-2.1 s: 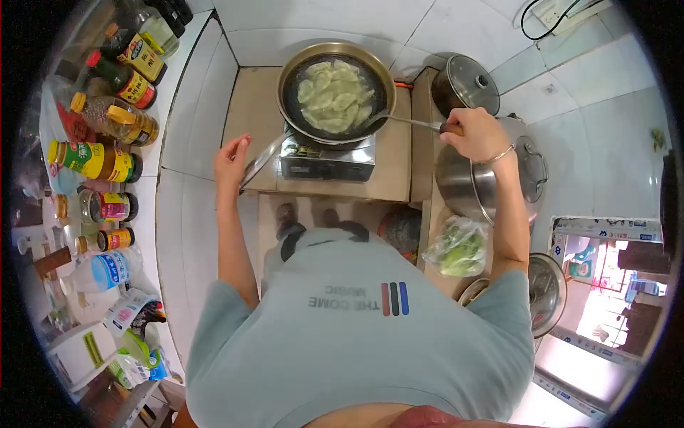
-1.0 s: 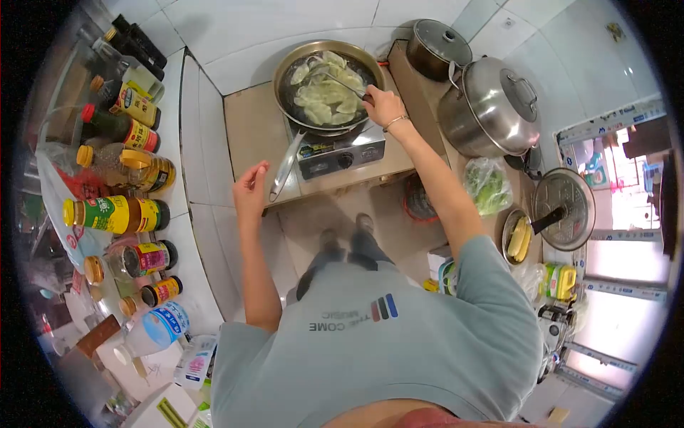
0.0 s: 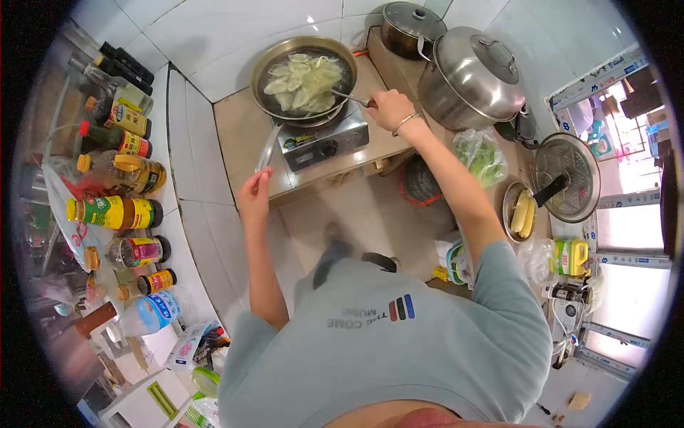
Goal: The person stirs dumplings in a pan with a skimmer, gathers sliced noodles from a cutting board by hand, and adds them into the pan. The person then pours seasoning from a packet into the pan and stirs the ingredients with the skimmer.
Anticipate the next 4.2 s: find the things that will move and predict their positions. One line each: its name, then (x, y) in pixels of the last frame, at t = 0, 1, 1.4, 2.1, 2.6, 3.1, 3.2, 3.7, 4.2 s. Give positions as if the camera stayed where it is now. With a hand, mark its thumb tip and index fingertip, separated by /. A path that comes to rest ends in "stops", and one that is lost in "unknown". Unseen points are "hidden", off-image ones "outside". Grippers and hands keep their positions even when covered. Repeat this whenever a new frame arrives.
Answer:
metal skimmer with wooden handle: (346, 96) (330, 92) stops
left hand: (265, 174)/(268, 168) (513, 210)/(519, 199) (503, 264)/(506, 259) (512, 296)/(517, 294) (502, 301)/(520, 294) (502, 300)/(518, 299) (502, 300)/(516, 300) (502, 300)/(514, 300) (516, 303)/(519, 301)
right hand: (367, 112)/(371, 103) (419, 220)/(416, 218) (501, 315)/(507, 315) (500, 306)/(521, 295) (501, 303)/(517, 296) (502, 313)/(519, 306) (499, 312)/(518, 305) (500, 308)/(512, 302) (518, 307)/(520, 301)

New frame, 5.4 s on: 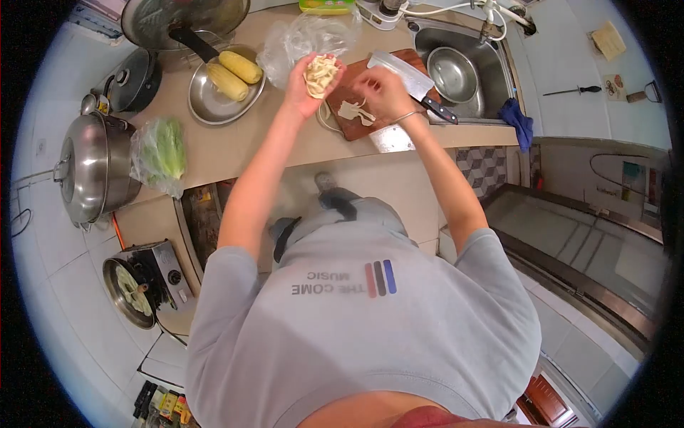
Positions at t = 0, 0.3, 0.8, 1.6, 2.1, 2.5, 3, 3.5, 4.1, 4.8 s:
bunch of pale sliced noodles: (320, 75) (294, 87) (314, 105) (306, 108) (299, 116) (298, 117) (292, 121) (301, 120) (287, 134) (151, 306)
left hand: (312, 54)/(328, 57) (282, 65)/(302, 65) (304, 85)/(321, 85) (295, 87)/(311, 86) (288, 96)/(304, 95) (288, 98)/(304, 98) (282, 102)/(297, 100) (290, 101)/(305, 101) (274, 113)/(291, 111) (146, 300)/(143, 287)
right hand: (360, 83)/(361, 78) (327, 113)/(328, 114) (332, 84)/(331, 85) (346, 112)/(350, 101) (344, 113)/(348, 104) (342, 111)/(344, 103) (350, 105)/(353, 99) (351, 115)/(354, 99) (390, 85)/(390, 81) (91, 247)/(95, 244)

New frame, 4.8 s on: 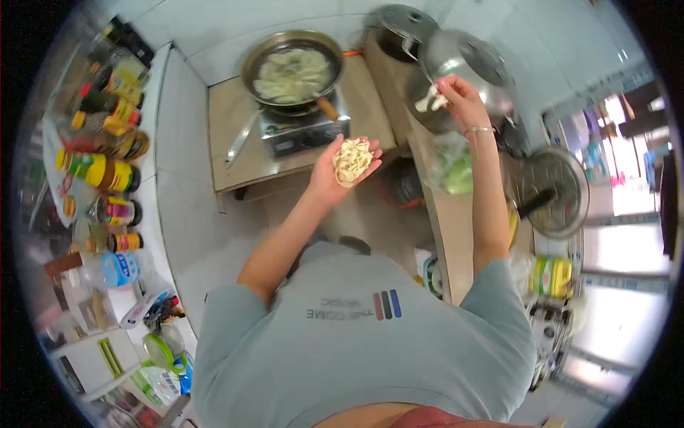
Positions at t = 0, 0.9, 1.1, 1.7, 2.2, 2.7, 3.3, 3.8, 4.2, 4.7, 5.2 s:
metal skimmer with wooden handle: (311, 91) (311, 91) (311, 91) (308, 73) (328, 46) (317, 72) (307, 53) (332, 49) (341, 51) (347, 49) (352, 46)
bunch of pale sliced noodles: (352, 160) (240, 110) (239, 91) (250, 55) (251, 54) (260, 50) (266, 51) (266, 51) (266, 45) (291, 61) (301, 55)
left hand: (339, 136)/(363, 140) (239, 102)/(240, 93) (242, 81)/(244, 77) (253, 50)/(256, 44) (255, 47)/(257, 46) (265, 52)/(266, 45) (271, 53)/(274, 44) (270, 52)/(270, 42) (270, 46)/(269, 38) (294, 61)/(292, 52) (300, 53)/(304, 47)
right hand: (441, 80)/(438, 84) (290, 45)/(290, 41) (302, 48)/(305, 46) (337, 95)/(339, 88) (371, 57)/(374, 47) (354, 93)/(355, 82) (325, 74)/(331, 70) (352, 73)/(359, 70) (362, 75)/(368, 71) (371, 78)/(376, 73) (375, 79)/(386, 67)

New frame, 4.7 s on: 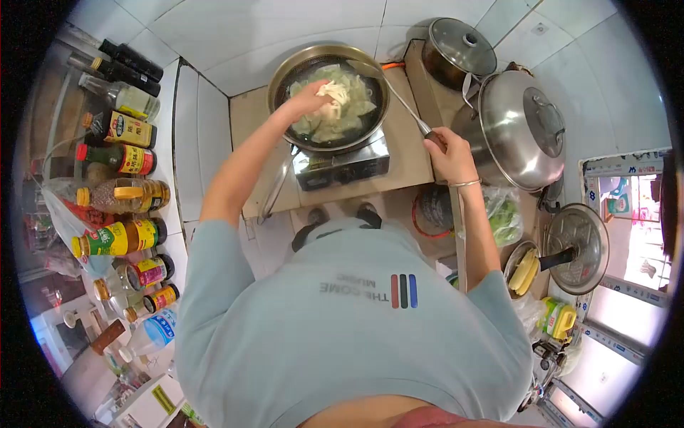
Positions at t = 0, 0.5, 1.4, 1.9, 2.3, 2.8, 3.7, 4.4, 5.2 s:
metal skimmer with wooden handle: (404, 104) (412, 105) (416, 99) (414, 99) (369, 113) (369, 97) (350, 128) (334, 136) (357, 114)
bunch of pale sliced noodles: (332, 95) (344, 90) (325, 66) (355, 114) (303, 91) (308, 84) (296, 87) (288, 81) (302, 85)
left hand: (336, 98)/(332, 83) (343, 89)/(347, 78) (327, 61)/(330, 56) (358, 112)/(355, 114) (306, 95)/(306, 90) (305, 78)/(302, 74) (292, 67)/(292, 71) (289, 70)/(292, 64) (294, 82)/(300, 75)
right hand: (427, 142)/(433, 132) (434, 147)/(446, 131) (438, 144)/(451, 127) (438, 144)/(449, 127) (404, 152)/(412, 138) (383, 128)/(393, 114) (387, 142)/(382, 150) (368, 159)/(378, 153) (383, 143)/(394, 134)

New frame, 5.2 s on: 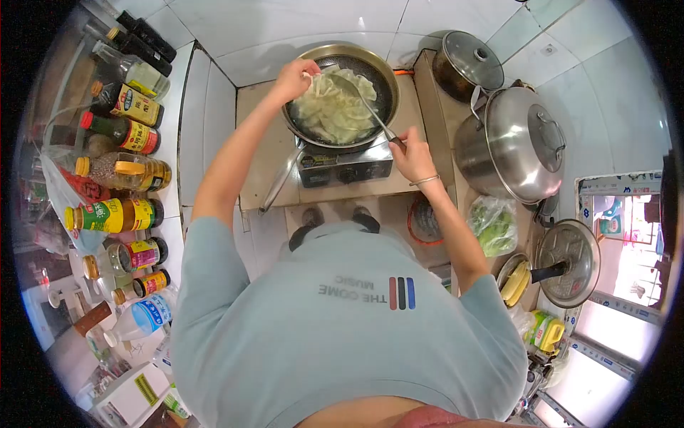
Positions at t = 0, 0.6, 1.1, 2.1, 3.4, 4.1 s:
metal skimmer with wooden handle: (372, 112) (389, 134) (411, 117) (383, 137) (389, 94) (361, 134)
left hand: (309, 77)/(316, 70) (313, 81)/(318, 78) (310, 94)/(313, 91) (316, 117)/(325, 108) (244, 177)/(241, 171) (237, 178)/(237, 172)
right hand: (392, 145)/(403, 137) (428, 158)/(436, 145) (455, 136)/(460, 120) (422, 166)/(428, 155) (425, 116)/(428, 104) (398, 163)/(402, 151)

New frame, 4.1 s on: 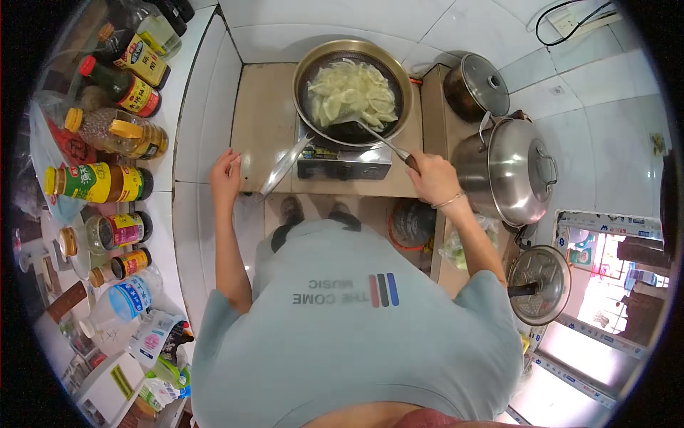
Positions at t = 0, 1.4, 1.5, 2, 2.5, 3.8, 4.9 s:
metal skimmer with wooden handle: (378, 137) (381, 112) (387, 118) (423, 130) (388, 134) (439, 121) (363, 103)
left hand: (237, 158)/(237, 152) (232, 171)/(232, 167) (232, 171)/(232, 167) (236, 174)/(236, 170) (244, 183)/(246, 186) (249, 259)/(250, 258) (240, 251)/(243, 249)
right hand: (409, 171)/(414, 160) (419, 138)/(419, 125) (425, 140)/(422, 128) (469, 157)/(465, 135) (417, 171)/(423, 159) (476, 139)/(479, 127) (389, 133)/(394, 123)

